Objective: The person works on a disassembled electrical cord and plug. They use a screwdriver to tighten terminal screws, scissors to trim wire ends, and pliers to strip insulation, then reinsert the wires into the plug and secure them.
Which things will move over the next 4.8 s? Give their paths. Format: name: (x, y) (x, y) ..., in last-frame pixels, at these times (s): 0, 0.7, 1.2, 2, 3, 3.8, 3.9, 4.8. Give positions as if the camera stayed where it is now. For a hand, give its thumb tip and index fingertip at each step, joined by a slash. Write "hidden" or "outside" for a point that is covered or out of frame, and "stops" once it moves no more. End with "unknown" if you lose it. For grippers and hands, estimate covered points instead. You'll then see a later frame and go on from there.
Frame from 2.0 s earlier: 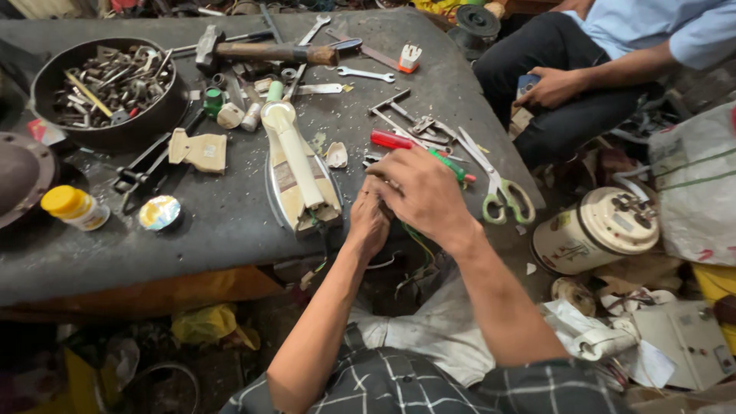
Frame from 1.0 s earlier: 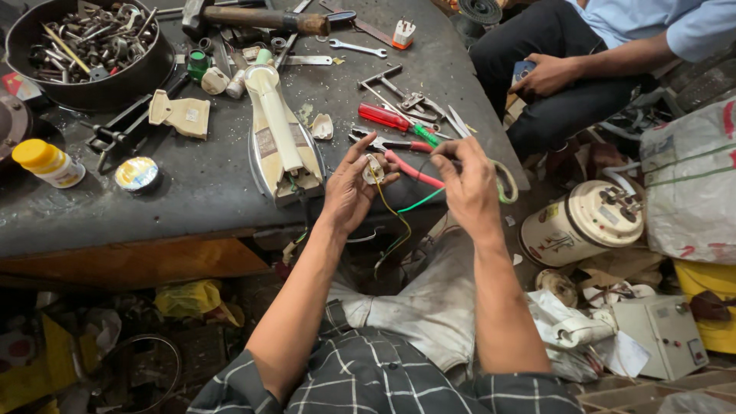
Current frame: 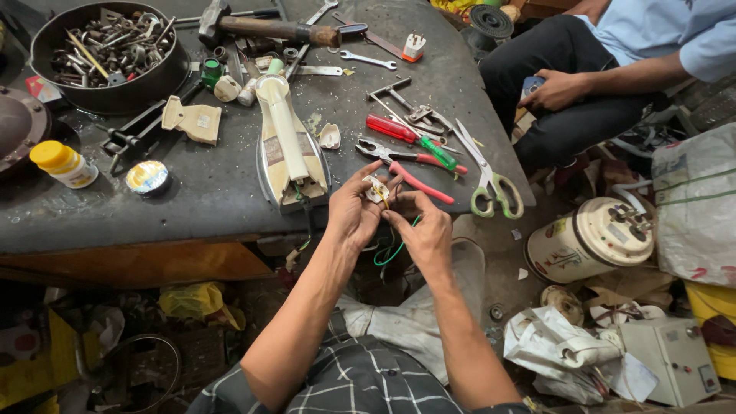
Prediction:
white plug with yellow and green wires: (377, 191) (382, 193) (373, 185) (372, 195) (374, 206) (374, 206) (374, 206) (390, 180)
left hand: (367, 179)/(378, 163) (369, 179)/(383, 166) (343, 168)/(372, 153) (363, 175)/(380, 160) (367, 194)/(391, 164) (370, 194)/(389, 161) (371, 195)/(389, 162) (387, 162)/(392, 145)
right hand: (387, 212)/(397, 201) (401, 203)/(414, 190) (395, 208)/(397, 193) (401, 197)/(399, 186) (391, 215)/(389, 202) (391, 210)/(382, 200) (393, 207)/(383, 197) (413, 172)/(403, 161)

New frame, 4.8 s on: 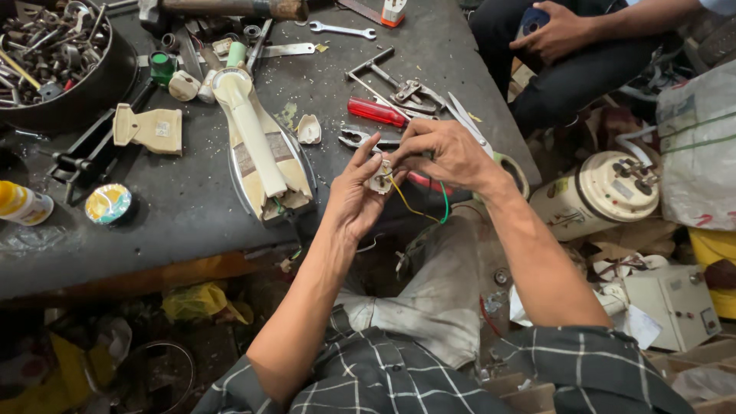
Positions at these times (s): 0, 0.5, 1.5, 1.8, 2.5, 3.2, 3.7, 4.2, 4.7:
white plug with yellow and green wires: (381, 177) (375, 180) (373, 182) (375, 194) (375, 202) (355, 159) (346, 159) stops
green-handled screwdriver: (418, 127) (418, 127) (418, 127) (418, 127) (418, 127) (416, 121) (499, 127) (435, 187) (420, 182)
left hand: (375, 156)/(379, 135) (374, 154)/(378, 136) (370, 159)/(374, 144) (368, 172)/(382, 150) (372, 176)/(381, 152) (346, 133)/(358, 112) (337, 134)/(350, 111) stops
right hand: (405, 168)/(393, 157) (395, 177)/(386, 168) (389, 173)/(376, 168) (396, 190)/(381, 182) (408, 202)/(407, 172) (415, 128)/(421, 111) (491, 134)/(535, 119) (435, 198)/(477, 179) (416, 193)/(449, 172)

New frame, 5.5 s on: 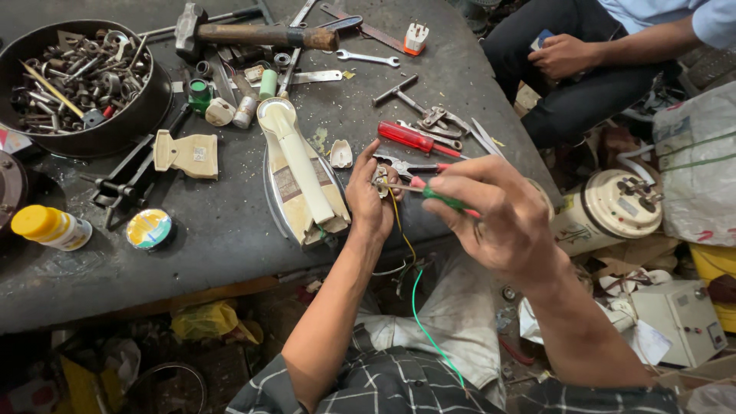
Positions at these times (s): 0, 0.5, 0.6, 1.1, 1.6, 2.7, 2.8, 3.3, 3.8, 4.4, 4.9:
green-handled screwdriver: (432, 195) (425, 194) (428, 194) (464, 159) (449, 160) stops
right hand: (424, 204)/(446, 178) (424, 206)/(436, 179) (427, 203)/(444, 178) (464, 166)/(479, 165) (401, 188)/(402, 171) (403, 211)/(402, 184) (405, 209)/(402, 181) (405, 202)/(391, 176) (406, 206)/(387, 183) (394, 204)/(385, 188) (390, 194)/(384, 183)

